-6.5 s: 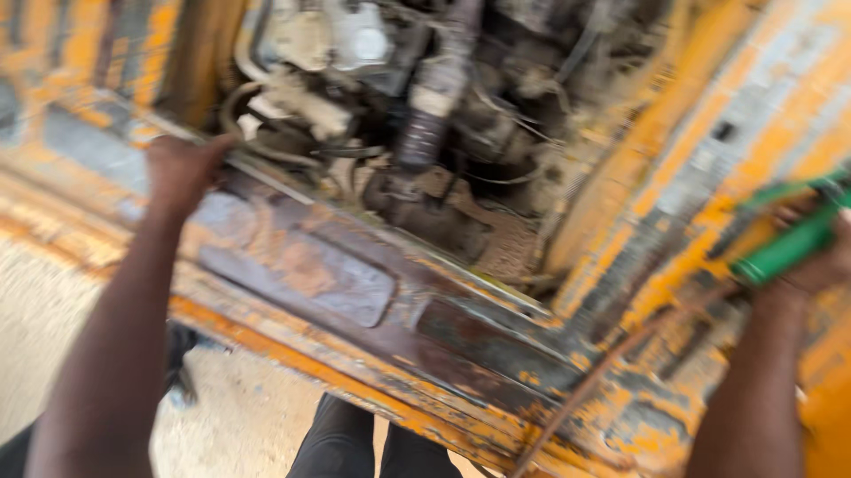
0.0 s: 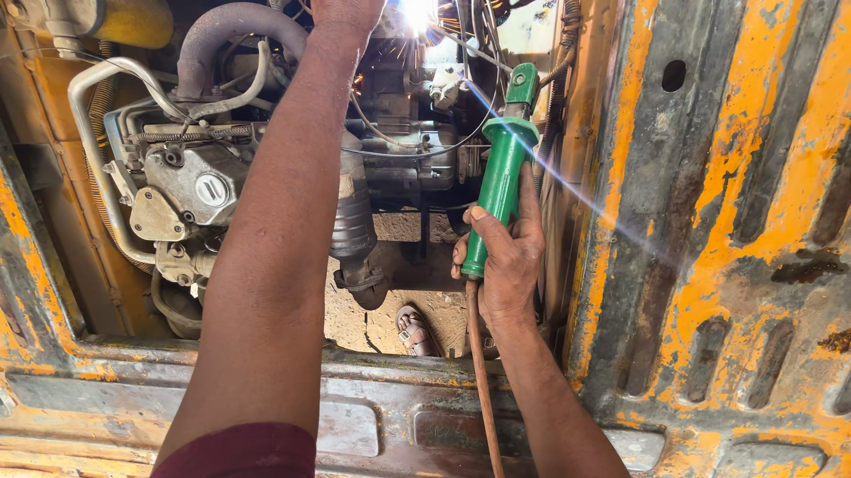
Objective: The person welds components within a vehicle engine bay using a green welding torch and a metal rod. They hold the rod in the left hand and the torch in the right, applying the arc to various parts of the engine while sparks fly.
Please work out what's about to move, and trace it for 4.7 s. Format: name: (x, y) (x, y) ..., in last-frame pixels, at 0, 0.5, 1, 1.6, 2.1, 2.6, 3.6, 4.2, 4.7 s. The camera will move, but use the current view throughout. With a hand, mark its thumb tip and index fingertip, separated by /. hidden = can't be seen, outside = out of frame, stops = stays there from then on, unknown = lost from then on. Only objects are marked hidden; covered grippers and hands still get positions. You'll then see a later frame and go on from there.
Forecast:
green welding torch (electrode holder with cable): (503, 166) (506, 163) (503, 141) (587, 106) (733, 109) (705, 114) (172, 95) (237, 45) (241, 18)
thin metal rod: hidden hidden hidden hidden hidden (169, 95) (3, 189) (38, 191) (24, 182)
right hand: (474, 215)/(523, 160) (475, 213)/(522, 158) (465, 210)/(533, 137) (546, 213)/(631, 140) (650, 199)/(754, 146) (632, 206)/(752, 153) (241, 192)/(162, 42) (291, 103)/outside (294, 73)/outside

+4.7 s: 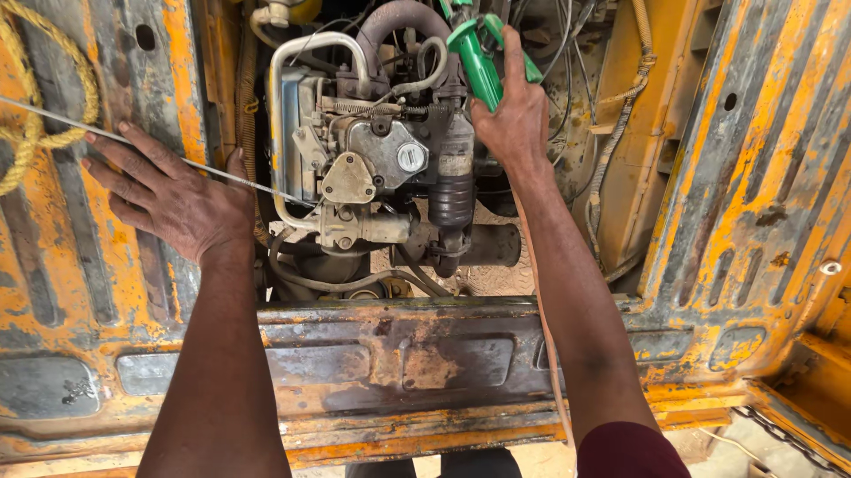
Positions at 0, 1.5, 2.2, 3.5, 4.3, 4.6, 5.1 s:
green welding torch (electrode holder with cable): (475, 56) (531, 85) (524, 98) (489, 89) (480, 86) (478, 82) (478, 72)
thin metal rod: (153, 150) (170, 160) (180, 162) (214, 171) (210, 171) (205, 170) (201, 165)
left hand: (241, 156)/(116, 129) (239, 172)/(128, 142) (243, 174)/(132, 142) (246, 177)/(142, 149) stops
right hand: (482, 99)/(512, 31) (518, 118)/(582, 72) (518, 141)/(578, 89) (496, 109)/(516, 50) (490, 114)/(508, 48) stops

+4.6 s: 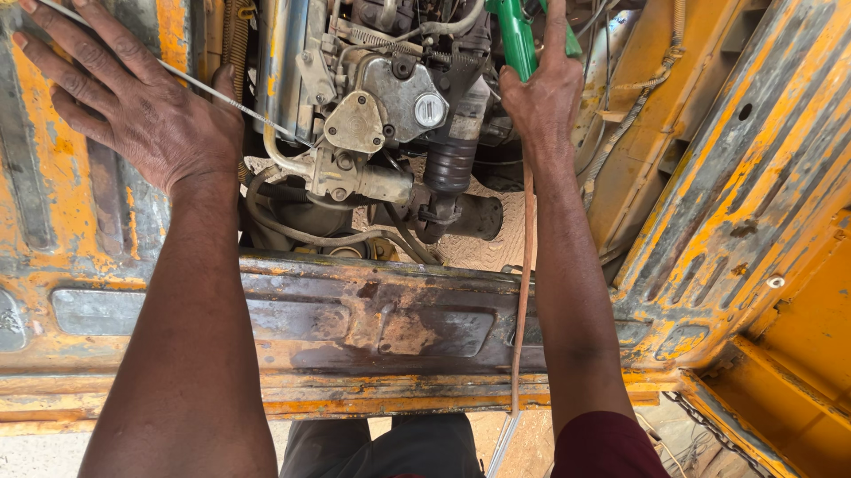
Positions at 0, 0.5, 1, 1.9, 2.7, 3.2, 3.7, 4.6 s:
thin metal rod: (173, 69) (167, 61) (164, 59) (163, 64) (164, 61) stops

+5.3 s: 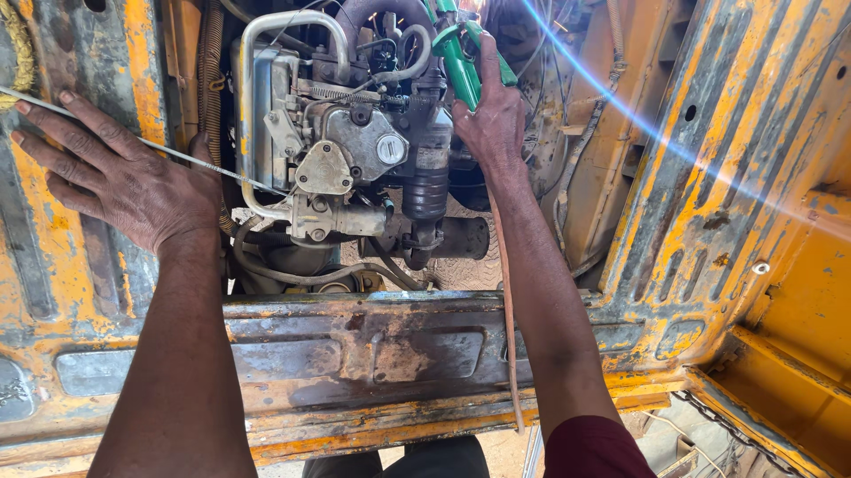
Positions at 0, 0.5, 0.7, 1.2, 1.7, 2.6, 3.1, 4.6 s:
green welding torch (electrode holder with cable): (456, 58) (456, 60) (459, 58) (495, 130) (495, 137) (489, 136) stops
right hand: (461, 98)/(493, 32) (460, 96)/(491, 33) (459, 95)/(491, 33) (503, 177)/(537, 113) (505, 184)/(535, 120) (499, 184)/(526, 117) stops

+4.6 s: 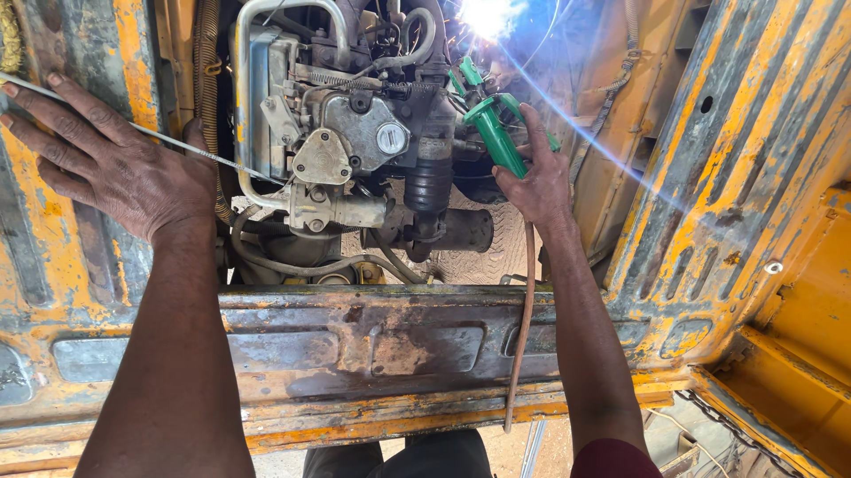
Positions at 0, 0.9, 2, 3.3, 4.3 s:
green welding torch (electrode holder with cable): (488, 123) (485, 121) (523, 113) (536, 114) (530, 115)
thin metal rod: (137, 126) (133, 125) (47, 99) outside outside
left hand: (192, 140)/(55, 98) (189, 139)/(50, 95) (180, 125)/(18, 73) (117, 103)/outside (113, 95)/outside
right hand: (498, 173)/(528, 103) (495, 171)/(522, 100) (518, 151)/(561, 106) (527, 130)/(536, 113) (526, 129)/(525, 111)

